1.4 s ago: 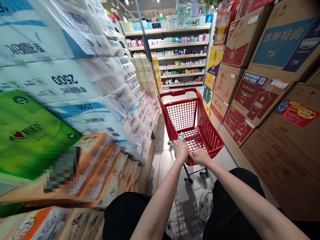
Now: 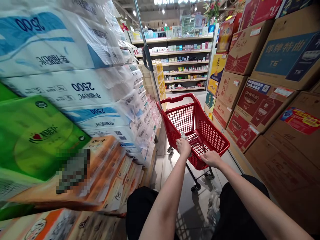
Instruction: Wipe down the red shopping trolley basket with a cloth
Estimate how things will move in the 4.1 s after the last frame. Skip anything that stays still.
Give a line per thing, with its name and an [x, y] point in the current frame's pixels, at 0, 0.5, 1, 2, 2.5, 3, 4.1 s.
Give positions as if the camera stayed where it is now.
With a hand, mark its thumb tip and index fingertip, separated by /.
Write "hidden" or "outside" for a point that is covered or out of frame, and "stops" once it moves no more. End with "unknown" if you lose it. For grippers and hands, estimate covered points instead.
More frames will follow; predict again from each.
red shopping trolley: [193, 135] [196, 133] [200, 132] [196, 131] stops
grey cleaning cloth: [183, 137] [176, 126] [182, 128] [188, 136] [193, 140] hidden [186, 145]
left hand: [185, 139]/[182, 140] [178, 128]/[176, 128] [184, 131]/[181, 132] [190, 138]/[189, 136] [195, 142]/[192, 138] unknown
right hand: [201, 155]/[206, 161] [208, 156]/[213, 163] [197, 146]/[199, 150] [199, 143]/[200, 147] [201, 143]/[200, 147] [201, 142]/[202, 147] [196, 143]/[195, 150]

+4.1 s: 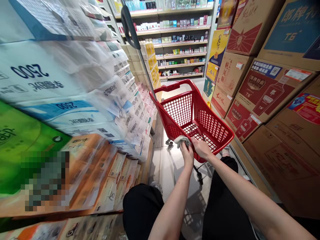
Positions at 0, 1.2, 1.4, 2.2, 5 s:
grey cleaning cloth: [182, 141] [182, 149] [186, 152] [185, 145] [166, 128]
left hand: [190, 145]/[186, 139] [189, 153]/[190, 150] [191, 157]/[192, 152] [192, 153]/[190, 144] [170, 128]/[169, 126]

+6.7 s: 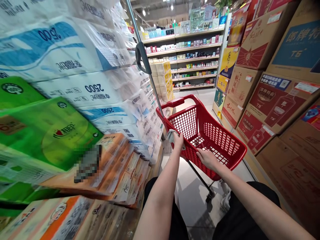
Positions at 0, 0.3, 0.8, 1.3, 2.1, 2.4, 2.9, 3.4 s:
red shopping trolley: [199, 139] [200, 137] [203, 134] [206, 134] [207, 134] [207, 134] [203, 134] [201, 134]
grey cleaning cloth: [170, 139] [184, 142] [184, 139] [191, 140] [205, 140] [192, 137] [200, 141] [177, 132]
left hand: [184, 133]/[179, 129] [193, 139]/[188, 136] [194, 136]/[189, 133] unknown
right hand: [198, 152]/[197, 151] [201, 151]/[200, 150] [208, 150]/[206, 149] [211, 152]/[210, 151] [214, 151]/[213, 150] [216, 151]/[213, 149] [215, 150]/[214, 148] [216, 149]/[217, 150]

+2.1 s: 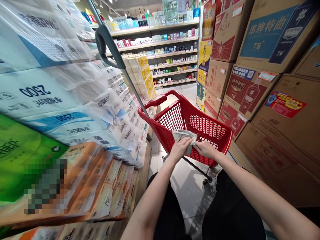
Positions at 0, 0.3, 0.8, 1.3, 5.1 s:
red shopping trolley: [187, 131] [187, 131] [183, 131] [181, 131] [180, 137]
grey cleaning cloth: [184, 137] [172, 135] [180, 138] [156, 133] [143, 146]
left hand: [191, 145]/[195, 140] [175, 136]/[178, 133] [187, 141]/[188, 138] [161, 132]/[163, 130] [132, 144]/[129, 139]
right hand: [194, 146]/[194, 145] [196, 146]/[194, 144] [195, 145]/[195, 143] [196, 144]/[199, 145] [186, 143]/[190, 146]

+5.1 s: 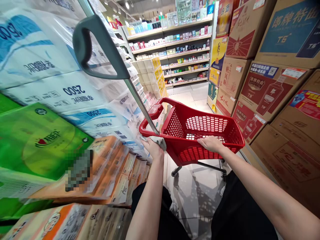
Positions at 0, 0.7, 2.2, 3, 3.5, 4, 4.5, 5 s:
red shopping trolley: [193, 135] [193, 135] [193, 132] [193, 132] [194, 131] [199, 132] [198, 132] [194, 133]
grey cleaning cloth: [158, 141] [151, 134] [160, 122] [155, 138] [151, 138] [157, 141] [163, 144] [168, 144]
left hand: [149, 139]/[145, 134] [160, 131]/[153, 127] [157, 110]/[155, 112] [157, 137]/[159, 133] [163, 143]/[161, 133] unknown
right hand: [199, 141]/[202, 144] [197, 142]/[201, 146] [179, 133]/[184, 141] [183, 133]/[188, 141] [184, 133]/[188, 140] [193, 132]/[198, 140] [194, 131]/[199, 138] [183, 128]/[176, 129]

